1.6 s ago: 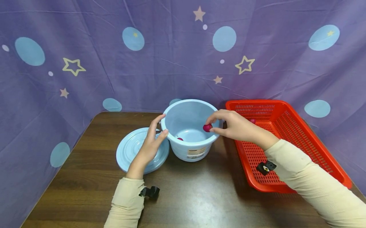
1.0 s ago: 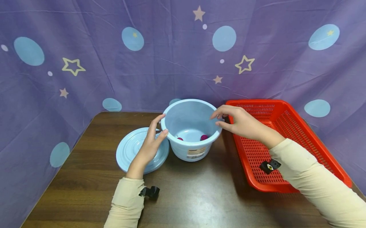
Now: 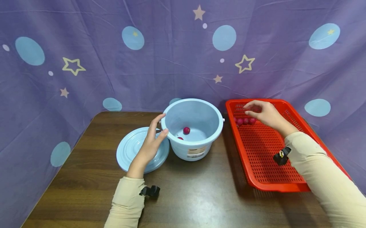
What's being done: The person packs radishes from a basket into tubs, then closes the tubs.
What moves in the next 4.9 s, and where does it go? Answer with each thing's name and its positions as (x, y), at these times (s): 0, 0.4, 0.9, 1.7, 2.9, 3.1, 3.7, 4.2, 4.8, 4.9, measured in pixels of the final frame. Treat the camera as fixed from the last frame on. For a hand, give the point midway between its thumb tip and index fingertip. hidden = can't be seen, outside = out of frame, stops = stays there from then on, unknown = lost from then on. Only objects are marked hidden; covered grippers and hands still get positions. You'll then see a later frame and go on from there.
red radish: (252, 121) (252, 121) (252, 121) (252, 121) (250, 113) (249, 112) (239, 114) (225, 115) (207, 120) (206, 122)
right hand: (241, 110) (245, 111) (248, 113) (248, 120) (245, 113) (244, 112) (235, 114) (223, 115) (205, 120) (203, 122)

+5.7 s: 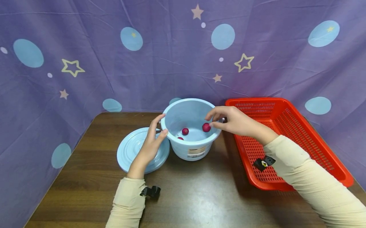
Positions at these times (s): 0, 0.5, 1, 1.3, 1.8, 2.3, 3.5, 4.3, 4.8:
red radish: (206, 127) (190, 130) stops
red radish: (245, 120) (245, 120) (245, 120) (245, 120) (245, 120) (245, 120) (246, 120) (245, 115) (242, 112)
right hand: (204, 123) (217, 114) (231, 109) (237, 108) (242, 111) (242, 118) (241, 121) (242, 116) (239, 114)

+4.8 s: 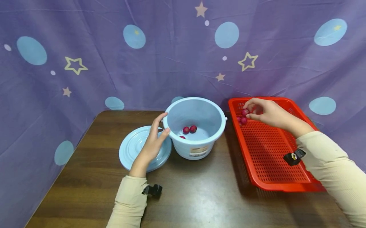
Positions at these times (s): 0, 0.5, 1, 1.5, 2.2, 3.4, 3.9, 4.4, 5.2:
red radish: (245, 112) (238, 113) (222, 118) (208, 124) hidden (201, 134) stops
right hand: (242, 113) (234, 114) (218, 120) (204, 125) (209, 120) (235, 113) (238, 113) (240, 118) (238, 121)

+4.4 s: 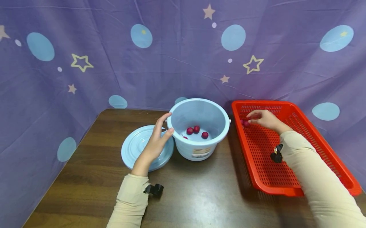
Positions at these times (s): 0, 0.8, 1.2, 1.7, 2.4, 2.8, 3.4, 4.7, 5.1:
red radish: (246, 124) (246, 123) (246, 124) (251, 122) (252, 121) (252, 122) (249, 121) (219, 125) (218, 125)
right hand: (244, 120) (241, 123) (242, 123) (247, 123) (248, 121) (247, 122) (245, 122) (216, 126) (214, 126)

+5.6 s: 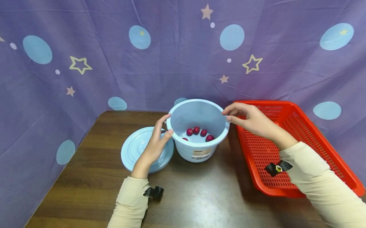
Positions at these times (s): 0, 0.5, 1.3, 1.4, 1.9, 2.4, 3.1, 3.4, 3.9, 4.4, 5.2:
red radish: (244, 123) (244, 123) (244, 123) (244, 123) (244, 123) (245, 123) (246, 124) (249, 121) (249, 121) (250, 115) (245, 111)
right hand: (221, 117) (237, 109) (243, 114) (243, 116) (241, 124) (236, 126) (240, 124) (245, 121) (244, 120) (246, 116) (239, 111)

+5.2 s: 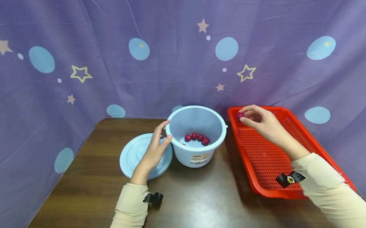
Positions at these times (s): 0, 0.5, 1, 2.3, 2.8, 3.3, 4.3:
red radish: (241, 117) (222, 116) (209, 121) hidden hidden hidden hidden
right hand: (235, 117) (217, 116) (204, 121) (207, 119) (226, 113) (235, 116) (232, 130)

